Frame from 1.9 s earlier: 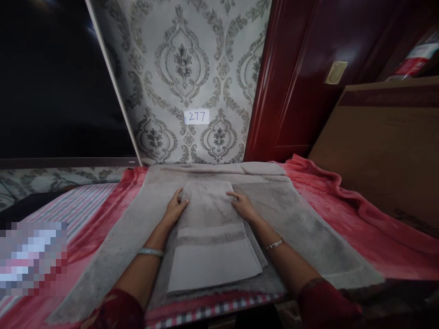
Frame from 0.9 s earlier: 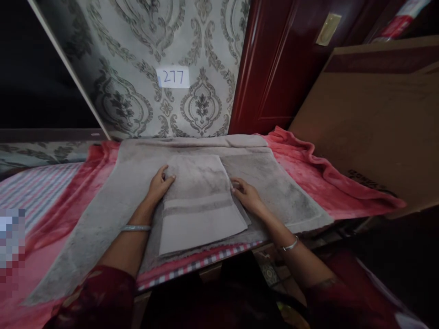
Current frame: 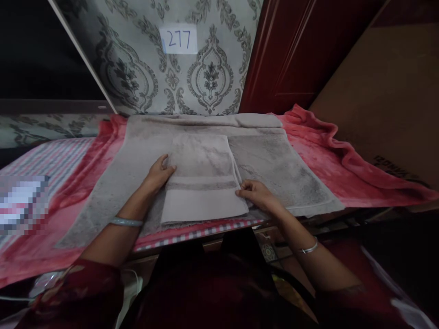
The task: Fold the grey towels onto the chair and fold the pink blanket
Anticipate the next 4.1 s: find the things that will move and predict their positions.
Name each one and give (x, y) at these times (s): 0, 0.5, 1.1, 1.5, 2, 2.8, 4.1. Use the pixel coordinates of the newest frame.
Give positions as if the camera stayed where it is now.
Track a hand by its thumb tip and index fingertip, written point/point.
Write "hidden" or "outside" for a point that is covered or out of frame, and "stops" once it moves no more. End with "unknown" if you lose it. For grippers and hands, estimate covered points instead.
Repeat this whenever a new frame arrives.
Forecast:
left hand: (176, 167)/(167, 155) (177, 173)/(169, 159) (215, 141)/(217, 140) (219, 136)/(218, 137) stops
right hand: (237, 193)/(243, 193) (236, 195)/(240, 197) (231, 197)/(239, 198) (233, 195)/(236, 199) (233, 198)/(236, 198) (239, 199)/(241, 203) (214, 207)/(211, 182)

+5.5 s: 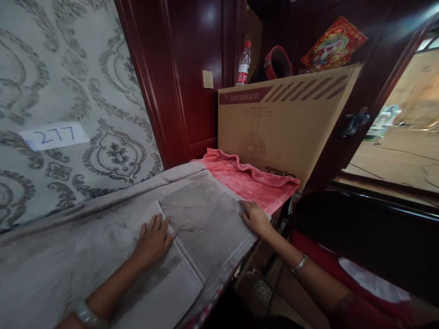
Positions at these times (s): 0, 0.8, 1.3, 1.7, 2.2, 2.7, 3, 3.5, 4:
small grey towel: (178, 239) (181, 240) (180, 243) (178, 245) (144, 274) (140, 280) (141, 284) (139, 284) (133, 289)
left hand: (169, 233)/(167, 219) (172, 231)/(169, 218) (172, 232)/(169, 219) (173, 235)/(172, 220) (108, 216)/(133, 222) (121, 222)/(121, 221) (111, 230)/(111, 235) (104, 235)/(101, 239) unknown
right hand: (242, 212)/(239, 202) (249, 207)/(250, 207) (241, 204)/(243, 211) (234, 200)/(229, 206) outside (163, 328)/(121, 323) outside outside outside

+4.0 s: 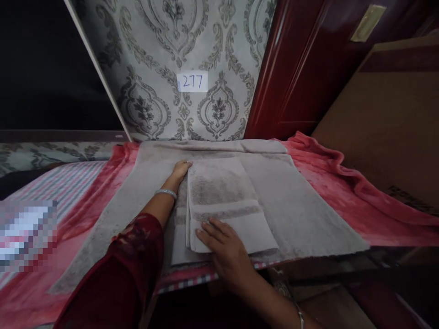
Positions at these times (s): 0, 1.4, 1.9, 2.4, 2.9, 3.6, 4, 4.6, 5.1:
right hand: (218, 251)/(195, 234) (205, 247)/(197, 224) (196, 234)/(188, 210) (196, 233)/(189, 210) (209, 196)/(199, 185) (220, 171)/(217, 162) (190, 180)/(185, 171) (195, 165)/(193, 159) (186, 203)/(176, 192)

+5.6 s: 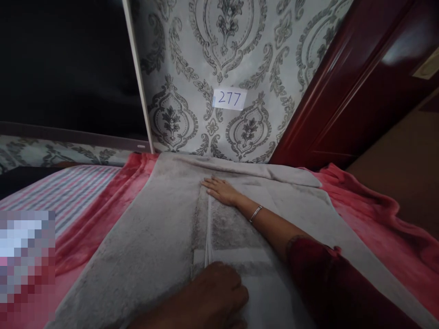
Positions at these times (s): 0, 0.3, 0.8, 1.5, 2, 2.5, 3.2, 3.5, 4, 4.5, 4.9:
left hand: outside/(235, 311) (236, 328)/(230, 309) (225, 263)/(235, 242) (223, 258)/(232, 234) (224, 257)/(231, 232) (224, 259)/(231, 234) (225, 261)/(230, 234) (247, 317)/(252, 263) (222, 316)/(238, 292) (245, 272)/(243, 235) (231, 259)/(219, 220)
right hand: (206, 191)/(200, 183) (207, 184)/(203, 179) (226, 226)/(219, 207) (253, 190)/(249, 182) (260, 239)/(255, 215) (263, 291)/(252, 251) (280, 328)/(263, 279) (268, 311)/(255, 266) outside/(268, 294) (251, 267)/(236, 240) (255, 242)/(246, 219)

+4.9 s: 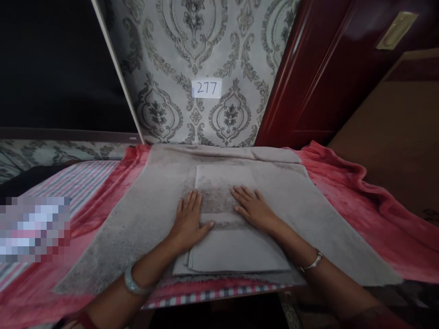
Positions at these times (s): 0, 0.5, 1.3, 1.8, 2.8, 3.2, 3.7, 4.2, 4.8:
left hand: (211, 222)/(202, 194) (205, 221)/(194, 195) (203, 222)/(200, 197) (202, 223)/(200, 198) (200, 216)/(197, 195) (213, 224)/(220, 203) (211, 178)/(207, 168) (211, 175)/(209, 164) (214, 200)/(217, 188)
right hand: (231, 208)/(226, 192) (205, 216)/(196, 199) (203, 190)/(197, 179) (201, 173)/(198, 167) (237, 180)/(238, 171) (198, 252)/(187, 228) (200, 249)/(187, 223) (201, 245)/(190, 224) (199, 301)/(185, 254)

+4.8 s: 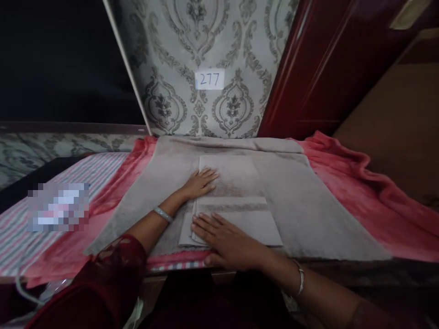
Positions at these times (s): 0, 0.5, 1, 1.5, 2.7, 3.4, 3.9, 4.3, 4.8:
right hand: (202, 264)/(190, 228) (230, 232)/(223, 206) (243, 236)/(236, 211) (244, 225)/(238, 202) (209, 237)/(205, 207) (229, 195)/(225, 178) (227, 202)/(218, 189) (212, 209)/(206, 188) (220, 176)/(217, 168)

